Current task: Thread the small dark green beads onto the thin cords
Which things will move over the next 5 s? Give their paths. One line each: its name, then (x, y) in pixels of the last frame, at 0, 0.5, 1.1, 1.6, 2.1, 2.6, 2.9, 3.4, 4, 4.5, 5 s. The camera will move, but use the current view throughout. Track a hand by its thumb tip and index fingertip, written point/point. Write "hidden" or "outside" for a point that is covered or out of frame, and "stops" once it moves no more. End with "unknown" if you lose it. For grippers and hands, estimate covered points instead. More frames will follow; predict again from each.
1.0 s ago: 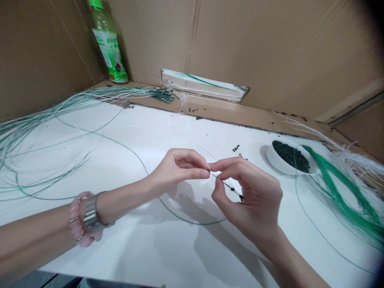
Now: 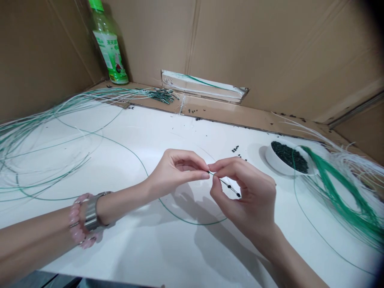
small dark green bead: (209, 172) (208, 165) (208, 168) (208, 168) (208, 169) (207, 169) (206, 167) (206, 165) hidden hidden hidden
left hand: (212, 176)/(208, 173) (209, 168)/(208, 169) (208, 169)/(208, 171) (208, 170)/(208, 172) (206, 169)/(208, 173) (205, 169)/(209, 172) (206, 167)/(208, 170) (205, 167)/(204, 170) (205, 166)/(202, 170) (206, 163)/(203, 168) (204, 149)/(200, 153)
right hand: (216, 180)/(215, 184) (215, 175)/(214, 179) (218, 174)/(214, 180) (219, 176)/(215, 182) (217, 176)/(214, 180) (214, 173)/(210, 178) (209, 171)/(208, 172) (208, 171)/(207, 171) (212, 169)/(208, 172) (214, 168)/(209, 172) (215, 171)/(210, 176)

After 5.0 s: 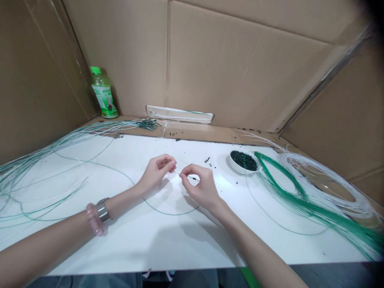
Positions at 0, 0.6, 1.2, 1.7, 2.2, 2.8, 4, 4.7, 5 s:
thin green cord: (161, 212) (169, 218) (168, 218) (161, 215) (158, 216) (156, 215) (158, 219) stops
small dark green bead: hidden hidden (196, 156) (175, 174) (174, 178) stops
left hand: (178, 162)/(176, 166) (208, 161)/(207, 158) (199, 157)/(196, 158) (176, 174)/(175, 173) (175, 179)/(176, 177) (177, 180)/(177, 179) stops
right hand: (185, 176)/(182, 180) (179, 181)/(178, 185) (186, 178)/(185, 183) (186, 174)/(184, 177) (181, 182)/(179, 183) (181, 182)/(177, 185) stops

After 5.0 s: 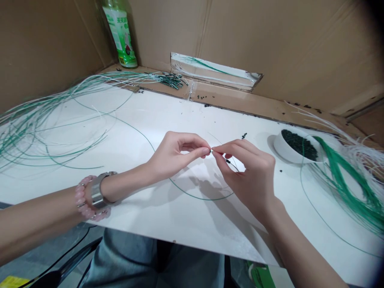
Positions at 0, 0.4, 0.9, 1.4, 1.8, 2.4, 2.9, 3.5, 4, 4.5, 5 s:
thin green cord: (187, 194) (187, 195) (186, 196) (182, 188) (198, 197) (198, 196) (193, 198) (191, 195) stops
small dark green bead: hidden hidden hidden hidden hidden (237, 126) (217, 146) (215, 151) (214, 151) (214, 150) (213, 148)
left hand: (210, 151)/(211, 155) (208, 147)/(207, 151) (206, 148)/(203, 151) (216, 121)/(210, 127) (249, 141)/(238, 140) (243, 133)/(231, 131) (221, 147)/(214, 145) (217, 154)/(213, 150) (215, 152)/(214, 150) (216, 154)/(214, 152) (213, 148)/(211, 149)
right hand: (219, 153)/(213, 158) (216, 154)/(212, 155) (214, 155)/(211, 157) (220, 146)/(215, 149) (225, 144)/(222, 145) (235, 144)/(231, 145) (224, 150)/(222, 154) (222, 156)/(221, 158) (222, 156)/(220, 158) (220, 155)/(217, 157) (225, 151)/(222, 156)

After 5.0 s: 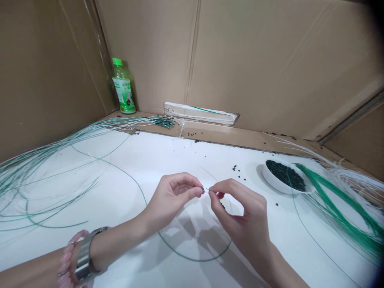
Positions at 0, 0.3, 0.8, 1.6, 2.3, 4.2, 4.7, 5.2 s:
thin green cord: (181, 255) (181, 256) (181, 256) (183, 253) (185, 252) (205, 258) (187, 257) (182, 250)
right hand: (215, 193)/(212, 199) (214, 193)/(211, 200) (214, 196)/(210, 203) (206, 195)/(207, 197) (207, 192)/(203, 196) (226, 181)/(223, 180) (222, 183)/(223, 190) (216, 193)/(214, 198)

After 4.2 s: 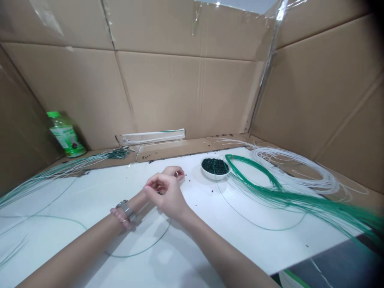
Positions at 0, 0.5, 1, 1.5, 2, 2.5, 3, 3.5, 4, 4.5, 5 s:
thin green cord: (123, 256) (110, 263) (106, 260) (105, 259) (107, 260) (105, 262) stops
small dark green bead: hidden (139, 195) (134, 200) (134, 202) stops
right hand: (144, 188)/(146, 189) (145, 191)/(148, 195) (143, 201)/(140, 205) stops

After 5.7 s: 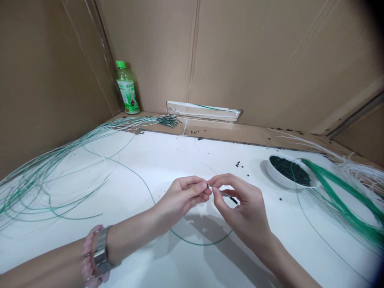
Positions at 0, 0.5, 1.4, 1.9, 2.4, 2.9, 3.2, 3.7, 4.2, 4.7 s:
small dark green bead: (208, 184) (208, 184) (209, 187) (208, 189) stops
left hand: (208, 183)/(210, 192) (207, 180)/(210, 190) (211, 188)/(208, 187) (211, 188)/(206, 188) (210, 190)/(207, 190) (212, 189)/(207, 188) (211, 188)/(208, 188) (213, 194)/(209, 194) stops

